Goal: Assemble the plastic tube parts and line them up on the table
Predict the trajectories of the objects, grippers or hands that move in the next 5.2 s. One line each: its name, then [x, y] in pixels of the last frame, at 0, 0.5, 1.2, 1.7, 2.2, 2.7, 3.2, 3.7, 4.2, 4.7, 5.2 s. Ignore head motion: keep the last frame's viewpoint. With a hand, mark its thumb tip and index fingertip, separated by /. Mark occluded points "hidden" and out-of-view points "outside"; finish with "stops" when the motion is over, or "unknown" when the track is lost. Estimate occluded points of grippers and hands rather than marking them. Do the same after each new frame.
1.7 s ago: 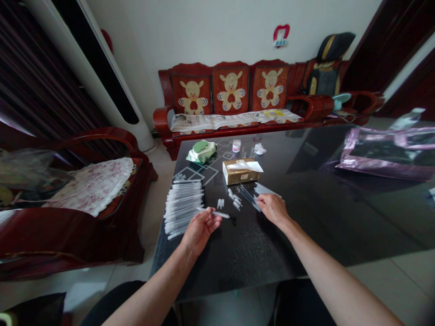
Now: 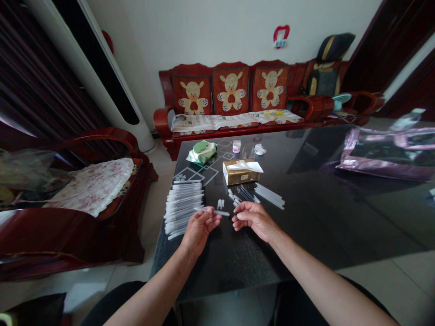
right hand: [238, 216]/[235, 212] [236, 218]/[234, 213] [235, 219]/[234, 214] [235, 217]/[234, 215] [234, 211]/[234, 222] [233, 216]/[233, 215] [235, 210]/[234, 219] [234, 215]/[234, 218] [234, 217]/[234, 216] [235, 214]/[234, 217] [235, 216]/[234, 220]

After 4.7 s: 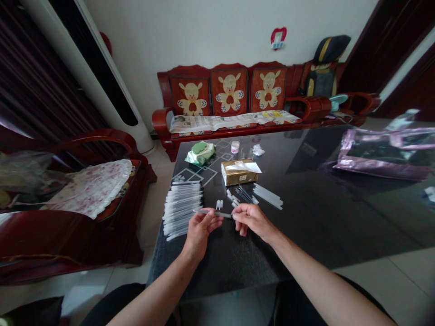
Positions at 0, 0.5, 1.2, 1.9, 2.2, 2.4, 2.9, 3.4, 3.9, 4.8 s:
translucent pen barrel: [216, 213] [216, 213] [216, 213] [216, 214] [215, 212] [204, 205] [203, 208] [203, 208] [206, 211] [210, 213]
left hand: [214, 211]/[214, 211] [215, 212]/[214, 211] [215, 211]/[215, 211] [215, 212]/[214, 211] [214, 210]/[214, 210] [206, 205]/[205, 205] [205, 206]/[205, 206] [204, 204]/[205, 204] [207, 206]/[208, 213] [212, 208]/[213, 214]
right hand: [234, 214]/[233, 218] [233, 216]/[233, 220] [233, 213]/[233, 221] [233, 215]/[234, 225] [231, 214]/[232, 224] [246, 203]/[246, 209] [262, 205]/[260, 208] [258, 202]/[256, 205] [256, 205]/[255, 209] [259, 199]/[259, 203]

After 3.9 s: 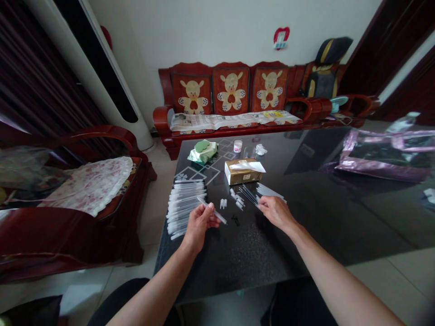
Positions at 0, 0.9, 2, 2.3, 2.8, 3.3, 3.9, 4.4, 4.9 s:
translucent pen barrel: [212, 210] [217, 212] [219, 215] [220, 217] [220, 213] [223, 204] [219, 209] [217, 211] [216, 214]
clear pen cap: [239, 206] [239, 206] [238, 206] [233, 209] [232, 213] [204, 200] [203, 201] [206, 203] [205, 206]
left hand: [214, 205]/[214, 212] [219, 207]/[219, 213] [222, 209]/[222, 214] [223, 212]/[226, 215] [221, 209]/[224, 210] [203, 199]/[203, 194] [204, 198]/[205, 195] [208, 200]/[214, 203] [207, 203]/[211, 207]
right hand: [261, 205]/[259, 208] [263, 199]/[263, 202] [241, 208]/[241, 208] [235, 211]/[237, 213] [230, 210]/[230, 220] [236, 209]/[233, 218] [233, 214]/[231, 222] [227, 220]/[227, 226] [226, 220]/[226, 233]

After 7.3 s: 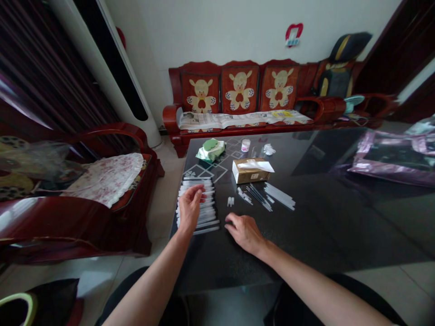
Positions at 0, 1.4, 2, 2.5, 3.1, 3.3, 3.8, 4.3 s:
thin black pen refill: hidden [262, 199] [231, 213] [228, 211] stops
left hand: [202, 190]/[204, 186] [236, 212]/[238, 210] [232, 205]/[233, 211] [226, 201]/[225, 207] stops
right hand: [227, 224]/[226, 222] [273, 206]/[273, 210] [246, 223]/[247, 228] [245, 219]/[249, 220] [246, 218]/[248, 220] [245, 216]/[245, 218] [254, 208]/[254, 208] [290, 206]/[290, 206]

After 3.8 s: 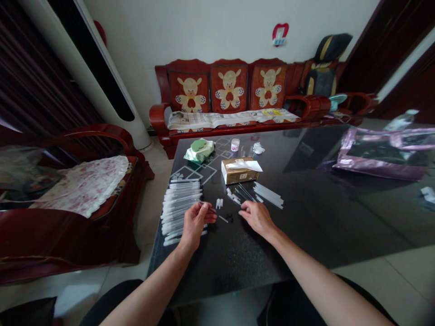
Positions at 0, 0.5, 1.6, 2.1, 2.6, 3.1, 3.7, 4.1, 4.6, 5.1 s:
translucent pen barrel: hidden [268, 196] [224, 217] [214, 209] [197, 199] [185, 195] [194, 198] [216, 213] [221, 221] [208, 206]
thin black pen refill: [215, 213] [215, 212] [230, 230] [219, 218] [224, 201] [219, 213] [221, 216] hidden hidden hidden
left hand: [210, 204]/[211, 206] [211, 204]/[212, 207] [224, 215]/[226, 221] [213, 205]/[216, 208] [195, 195]/[198, 192] [185, 191]/[185, 188] [195, 195]/[181, 185] [216, 208]/[210, 200] [220, 215]/[219, 211] [204, 203]/[203, 202]
right hand: [243, 210]/[243, 210] [279, 206]/[279, 205] [238, 230]/[239, 230] [228, 227]/[230, 231] [237, 213]/[238, 224] [237, 224]/[239, 234] [235, 224]/[239, 234] [231, 226]/[234, 234] [231, 235]/[235, 236] [256, 199]/[256, 205]

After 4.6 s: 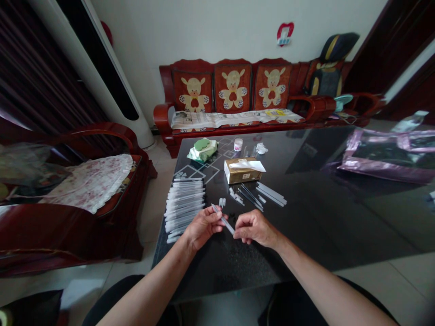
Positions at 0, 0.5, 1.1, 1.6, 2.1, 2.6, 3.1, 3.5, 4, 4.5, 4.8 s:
translucent pen barrel: [224, 220] [211, 205] [214, 207] stops
small black end plug: hidden hidden [243, 213] [233, 214] stops
left hand: [223, 214]/[221, 210] [207, 202]/[206, 201] [211, 205]/[208, 202] [214, 205]/[210, 203] stops
right hand: [234, 233]/[238, 235] [258, 199]/[259, 205] [243, 213]/[243, 215] [234, 216]/[234, 214] [234, 216]/[235, 212] [235, 212]/[235, 214] [235, 212]/[234, 212] [236, 210]/[234, 214] [236, 211]/[234, 214] [235, 213]/[234, 215] [236, 209]/[234, 219]

